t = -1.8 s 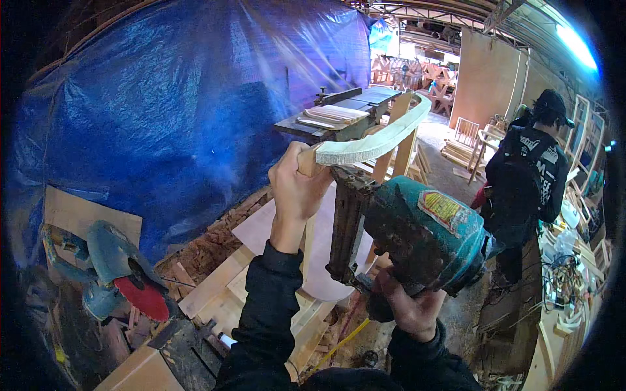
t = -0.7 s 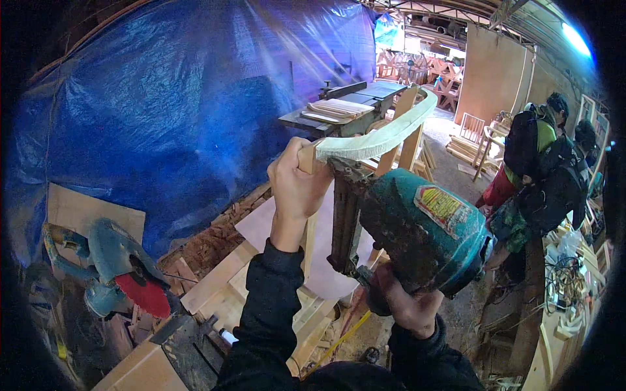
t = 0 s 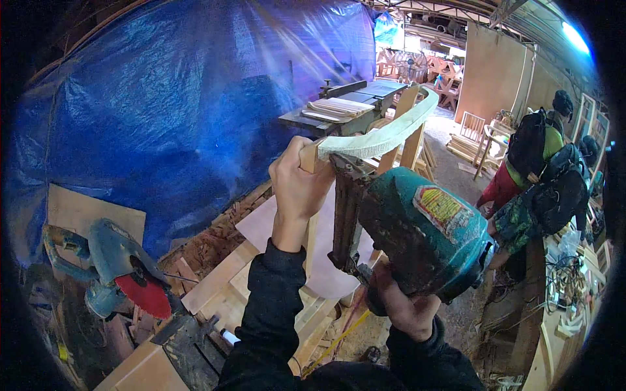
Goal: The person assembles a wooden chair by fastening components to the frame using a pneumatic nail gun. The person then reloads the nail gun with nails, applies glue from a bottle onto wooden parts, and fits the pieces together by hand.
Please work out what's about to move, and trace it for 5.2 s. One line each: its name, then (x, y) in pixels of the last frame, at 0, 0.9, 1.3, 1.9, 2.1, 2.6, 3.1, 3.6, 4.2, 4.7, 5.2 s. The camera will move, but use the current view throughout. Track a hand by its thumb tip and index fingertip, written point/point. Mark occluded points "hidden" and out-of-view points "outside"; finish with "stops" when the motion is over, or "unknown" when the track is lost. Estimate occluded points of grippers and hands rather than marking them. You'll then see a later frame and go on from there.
teal pneumatic nail gun: (406, 230) (408, 230) (409, 230) (409, 230) (409, 230) (409, 230) (428, 227) (405, 199) (358, 248) (328, 261) (338, 259)
curved pale wooden backrest rail: (391, 134) (394, 134) (393, 134) (393, 134) (393, 133) (393, 134) (394, 132) (394, 130) (394, 127) (388, 129) (416, 112)
left hand: (333, 155)/(316, 152) (333, 156)/(319, 152) (332, 157)/(316, 152) (332, 156)/(317, 153) (333, 155)/(317, 152) (331, 156)/(316, 154) (347, 156)/(326, 150) (352, 156)/(319, 154) (346, 154)/(319, 150) (338, 155)/(317, 153) (345, 156)/(322, 152)
right hand: (374, 288)/(372, 266) (392, 265)/(391, 257) (384, 275)/(391, 259) (383, 276)/(388, 263) (380, 283)/(373, 260) (388, 269)/(392, 255) (423, 250)/(427, 229) (405, 215)/(397, 199) (363, 252)/(361, 244) (336, 256)/(342, 247) (361, 142)/(370, 132)

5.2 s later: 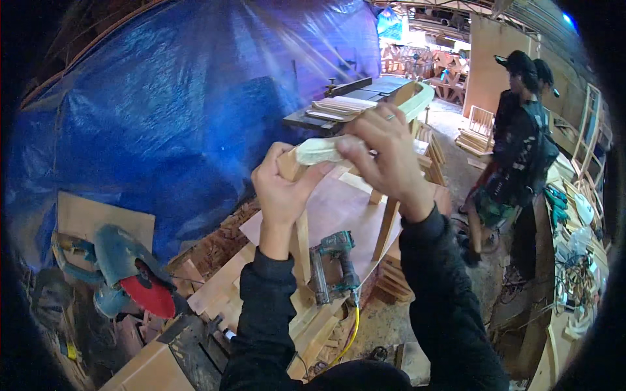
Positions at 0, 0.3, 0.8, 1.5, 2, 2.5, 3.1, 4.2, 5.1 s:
curved pale wooden backrest rail: (399, 109) (404, 110) (391, 112) (396, 111) (398, 110) (396, 111) (399, 110) (401, 110) (385, 133)
left hand: (328, 161)/(305, 158) (331, 171)/(296, 157) (338, 175)/(297, 155) (336, 173)/(298, 158) (333, 167)/(298, 158) (330, 165)/(300, 151) (330, 163)/(302, 153) (330, 164)/(303, 154) (340, 160)/(316, 148)
right hand: (339, 147)/(350, 135) (331, 156)/(346, 145) (329, 157)/(343, 146) (332, 152)/(345, 142) (331, 152)/(346, 142) (329, 153)/(344, 142) (332, 151)/(348, 141) (334, 152)/(345, 128) (348, 263)/(347, 264)

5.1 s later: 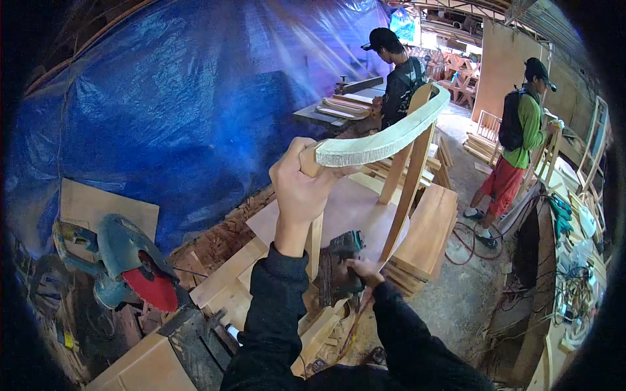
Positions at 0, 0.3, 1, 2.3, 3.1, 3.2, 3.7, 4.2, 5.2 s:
teal pneumatic nail gun: (341, 262) (364, 280) (413, 244) (400, 240) (439, 267) (449, 271) (452, 274) (414, 255) (398, 248)
curved pale wooden backrest rail: (396, 137) (386, 140) (389, 136) (384, 138) (383, 136) (384, 136) (380, 137) (385, 136) (386, 134)
left hand: (350, 161)/(326, 149) (329, 164)/(317, 153) (336, 162)/(314, 152) (321, 162)/(309, 151) (341, 171)/(311, 139) (336, 176)/(309, 135) (321, 164)/(311, 139) (322, 175)/(308, 150) (288, 169)/(305, 175)
right hand: (346, 264)/(345, 265) (367, 295)/(370, 284) (381, 292)/(391, 269) (366, 282)/(362, 275) (407, 303)/(421, 281) (423, 305)/(440, 277) (437, 301)/(452, 277) (384, 289)/(390, 274) (361, 288)/(366, 277)

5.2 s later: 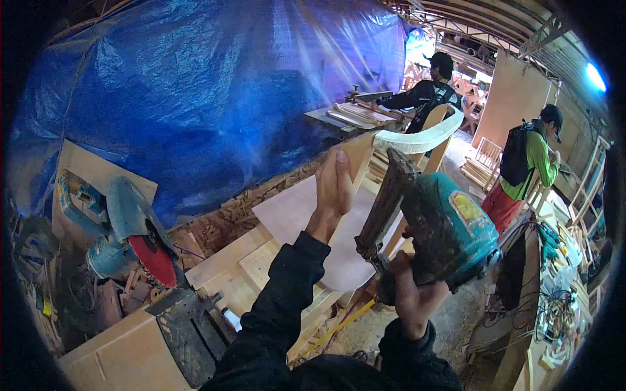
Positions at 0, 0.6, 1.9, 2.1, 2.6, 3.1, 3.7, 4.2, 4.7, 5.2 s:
teal pneumatic nail gun: (432, 228) (432, 226) (436, 220) (447, 258) (464, 273) (479, 257) (490, 252) (498, 260) (499, 264) (482, 212)
curved pale wooden backrest rail: (426, 139) (422, 139) (424, 139) (423, 141) (428, 140) (420, 133) (433, 131) (386, 120) (381, 95) (433, 107)
left hand: (340, 152)/(350, 162) (366, 144)/(371, 129) (351, 166)/(348, 163) (355, 159)/(354, 145) (364, 146)/(369, 128) (357, 138)/(354, 127) (399, 153)/(385, 126) (437, 128)/(420, 115) (429, 121)/(421, 100) (437, 125)/(429, 99)
right hand: (398, 261)/(403, 251) (404, 257)/(414, 238) (413, 255)/(426, 236) (428, 282)/(445, 267) (447, 295)/(458, 286) (470, 275)/(477, 262) (491, 263)/(493, 260) (496, 271)/(501, 269) (498, 273)/(502, 271) (478, 224)/(482, 218)

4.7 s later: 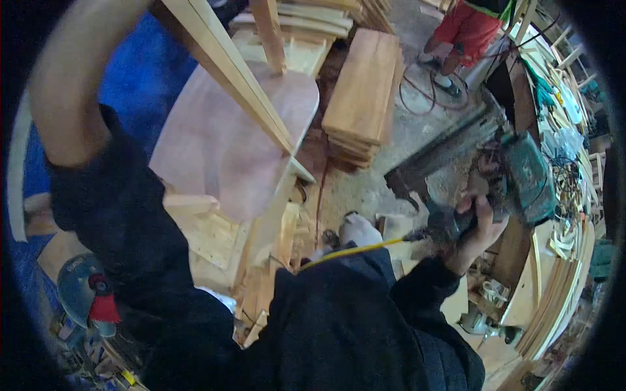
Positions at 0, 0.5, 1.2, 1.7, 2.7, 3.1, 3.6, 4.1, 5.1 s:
teal pneumatic nail gun: (484, 176) (438, 76) (364, 4) outside outside outside outside outside outside
curved pale wooden backrest rail: hidden outside (169, 16) outside outside outside outside outside outside
right hand: (480, 198)/(489, 189) (430, 106)/(439, 89) (377, 22)/(361, 7) (352, 3)/outside outside outside outside outside outside

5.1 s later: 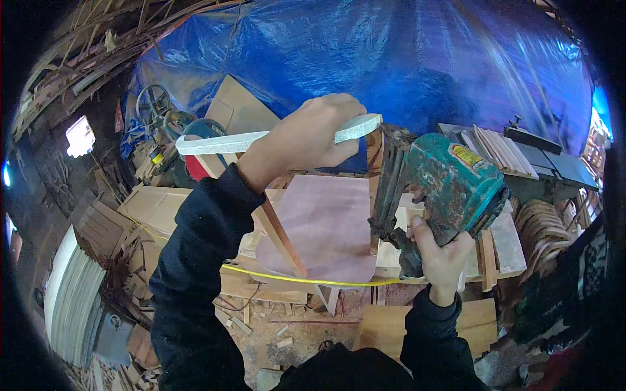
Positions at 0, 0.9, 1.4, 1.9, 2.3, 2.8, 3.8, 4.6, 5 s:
teal pneumatic nail gun: (437, 192) (439, 197) (437, 196) (439, 197) (431, 197) (428, 197) (431, 199) (432, 196) (448, 263)
left hand: (350, 137)/(364, 115) (358, 139)/(365, 117) (354, 139)/(367, 118) (355, 138)/(366, 118) (358, 137)/(370, 118) (357, 137)/(371, 119) (361, 136)/(339, 126) (359, 136)/(339, 125) (366, 132)/(375, 112)
right hand: (422, 220)/(425, 217) (421, 224)/(425, 219) (418, 224)/(421, 218) (411, 232)/(424, 214) (404, 232)/(415, 215) (401, 232)/(411, 211) (405, 229)/(421, 214) (410, 226)/(419, 216) (430, 281)/(437, 275)

